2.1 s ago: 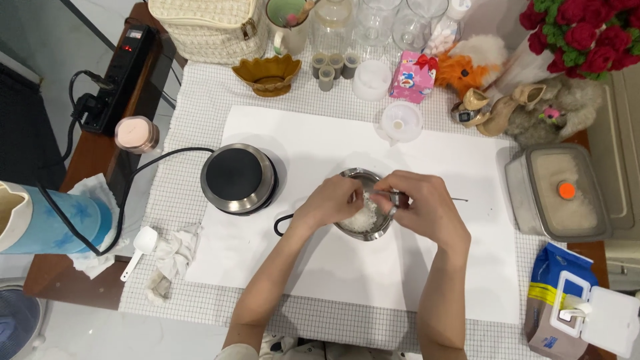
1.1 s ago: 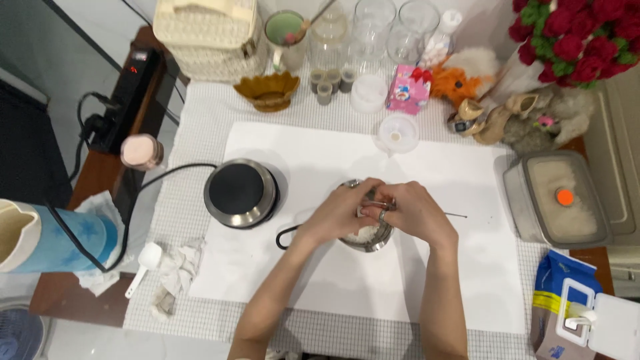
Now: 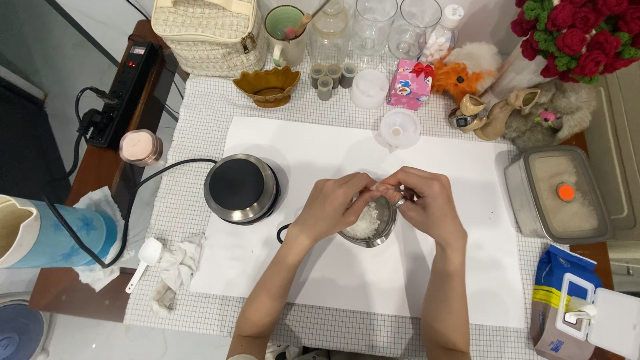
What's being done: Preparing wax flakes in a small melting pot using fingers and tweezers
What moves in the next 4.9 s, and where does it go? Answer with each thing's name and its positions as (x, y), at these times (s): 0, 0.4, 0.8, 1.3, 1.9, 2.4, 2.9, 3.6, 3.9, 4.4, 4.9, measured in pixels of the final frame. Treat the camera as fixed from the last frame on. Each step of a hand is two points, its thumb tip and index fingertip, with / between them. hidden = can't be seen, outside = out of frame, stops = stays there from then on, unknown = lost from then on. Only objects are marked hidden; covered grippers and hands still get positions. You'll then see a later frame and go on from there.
thin metal tweezers-like tool: (412, 197) (436, 199) (438, 217) (436, 226) (445, 232) (451, 241) (451, 244) (430, 226) (423, 216) (426, 217) (434, 219)
left hand: (374, 192)/(372, 192) (369, 194)/(377, 196) (367, 197)/(377, 192) (369, 209)/(375, 210) (371, 215)/(377, 218) (370, 213)/(374, 220) (375, 216)/(378, 219) (382, 216)/(387, 211) (373, 209)/(382, 207) (350, 225)/(350, 231) (344, 233)/(344, 241)
right hand: (381, 185)/(382, 192) (402, 184)/(395, 196) (397, 203)/(391, 206) (395, 214)/(390, 218) (403, 220)/(391, 227) (428, 242)/(393, 223) (424, 245)/(393, 223) (405, 213)/(379, 213) (398, 206)/(378, 203) (394, 211)/(375, 212) (401, 211)/(381, 209)

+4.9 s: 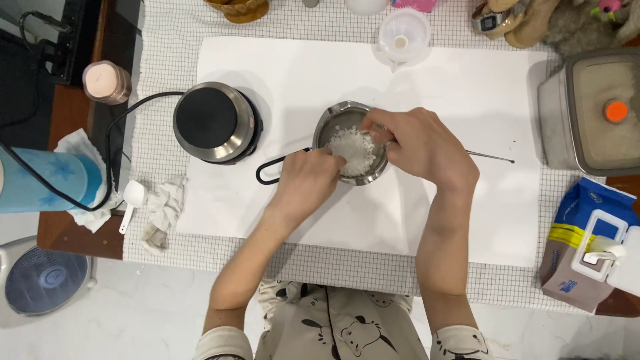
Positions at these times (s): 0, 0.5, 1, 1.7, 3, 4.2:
thin metal tweezers-like tool: (432, 146) (440, 146) (429, 145) (418, 142) (415, 142) (429, 140)
left hand: (331, 168)/(332, 176) (350, 151)/(341, 159) (342, 179)/(344, 175) (344, 204)/(343, 204) (308, 173)/(305, 175) (313, 190)/(311, 185)
right hand: (392, 138)/(369, 137) (392, 136)/(378, 138) (377, 134)/(368, 138) (366, 133)/(361, 133) (370, 142)/(350, 132) (377, 128)/(366, 133)

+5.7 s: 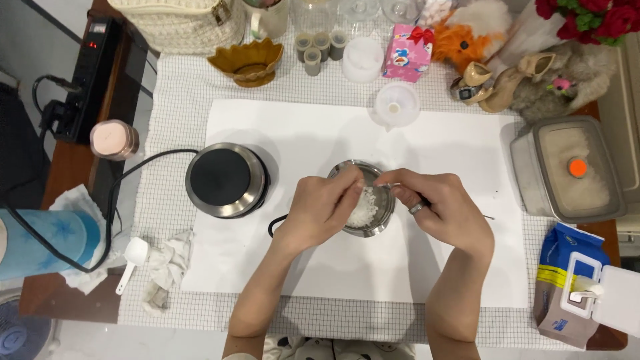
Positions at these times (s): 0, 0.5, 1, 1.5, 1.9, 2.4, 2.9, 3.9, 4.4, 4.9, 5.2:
thin metal tweezers-like tool: (428, 201) (428, 204) (428, 202) (427, 203) (433, 205) (438, 214) (441, 214) (445, 224) (438, 226) (420, 202) (414, 200)
left hand: (357, 183)/(359, 193) (355, 202)/(341, 214) (356, 202)/(360, 196) (370, 187)/(377, 184) (368, 192)/(370, 187) (368, 199)/(370, 196) (366, 198)/(369, 200) (369, 210)/(373, 218) (372, 215)/(369, 221) (371, 195)/(377, 196) (372, 192)/(376, 190)
right hand: (399, 185)/(379, 186) (386, 188)/(382, 202) (383, 182)/(381, 200) (394, 191)/(377, 195) (393, 194)/(385, 190) (397, 198)/(384, 201) (399, 198)/(381, 203) (395, 212)/(385, 218) (397, 220)/(374, 218) (389, 192)/(375, 197) (381, 190)/(368, 192)

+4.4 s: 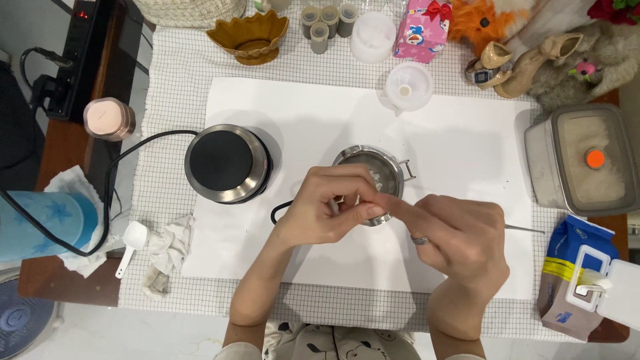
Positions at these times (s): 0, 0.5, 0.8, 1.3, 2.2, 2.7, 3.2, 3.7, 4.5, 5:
thin metal tweezers-like tool: (456, 218) (435, 192) (429, 190) (452, 206) (414, 186) (421, 184) (446, 190) (425, 191) (413, 200) (417, 204)
translucent white wax chunk: hidden hidden hidden hidden hidden hidden (365, 164) (342, 157) (335, 163) (339, 164)
left hand: (384, 205)/(381, 211) (383, 183)/(389, 184) (384, 179)/(389, 179) (354, 194)/(354, 202) (356, 177)/(347, 188) (365, 157)/(369, 160) (370, 167)/(384, 154) (351, 156)/(364, 144) (369, 173)/(354, 159) (368, 172)/(357, 165)
right hand: (412, 211)/(386, 208) (401, 181)/(387, 185) (393, 178)/(380, 180) (411, 191)/(391, 181) (378, 194)/(378, 193) (370, 194)/(382, 194) (423, 190)/(404, 162) (413, 193)/(400, 167) (406, 199)/(380, 174) (416, 212)/(381, 175)

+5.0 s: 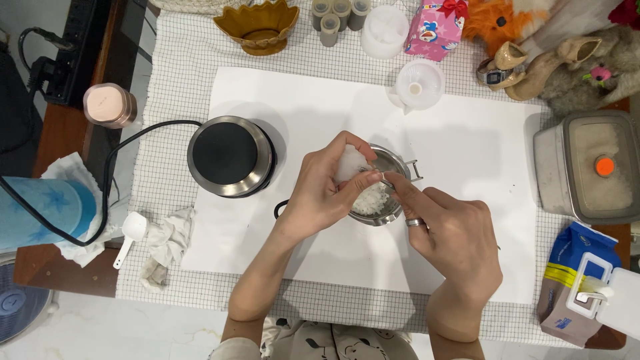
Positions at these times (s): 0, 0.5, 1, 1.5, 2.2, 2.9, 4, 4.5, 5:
thin metal tweezers-like tool: (428, 206) (424, 202) (464, 206) (496, 214) (469, 184) (471, 176) (468, 184) (466, 184) (464, 187)
translucent white wax chunk: (351, 162) (348, 159) (390, 168) (397, 177) (389, 168) hidden (371, 186) (370, 184) (376, 176)
left hand: (381, 172)/(370, 164) (376, 161)/(371, 155) (395, 176)/(405, 158) (390, 181)/(418, 172) (396, 181)/(400, 164) (391, 183)/(390, 173) (378, 203)/(378, 189) (371, 188)/(381, 188) (370, 182)/(391, 176)
right hand: (426, 214)/(392, 174) (417, 204)/(388, 168) (446, 204)/(433, 183) (496, 214)/(480, 192) (453, 181)/(446, 171) (457, 172)/(450, 164) (452, 180)/(449, 176) (452, 181)/(448, 176) (451, 184)/(446, 184)

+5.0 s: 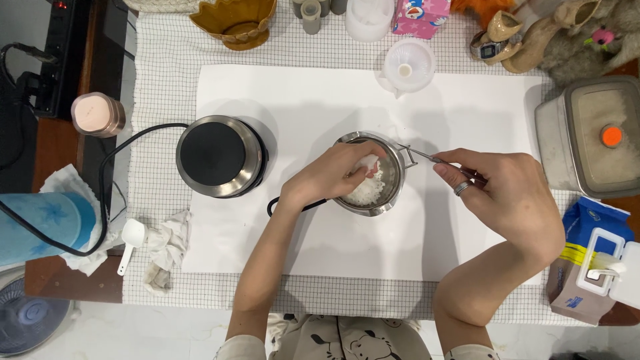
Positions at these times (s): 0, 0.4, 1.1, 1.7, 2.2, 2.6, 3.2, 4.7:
translucent white wax chunk: (368, 164) (371, 175) (373, 177) (368, 171) (368, 177) (364, 179) (365, 178) (365, 168)
left hand: (362, 171)/(384, 163) (366, 177)/(376, 179) (361, 174)/(385, 177) (367, 181)/(395, 160) (378, 184)/(385, 177) (373, 184)/(375, 189) (364, 181)/(379, 183) (360, 184)/(382, 163)

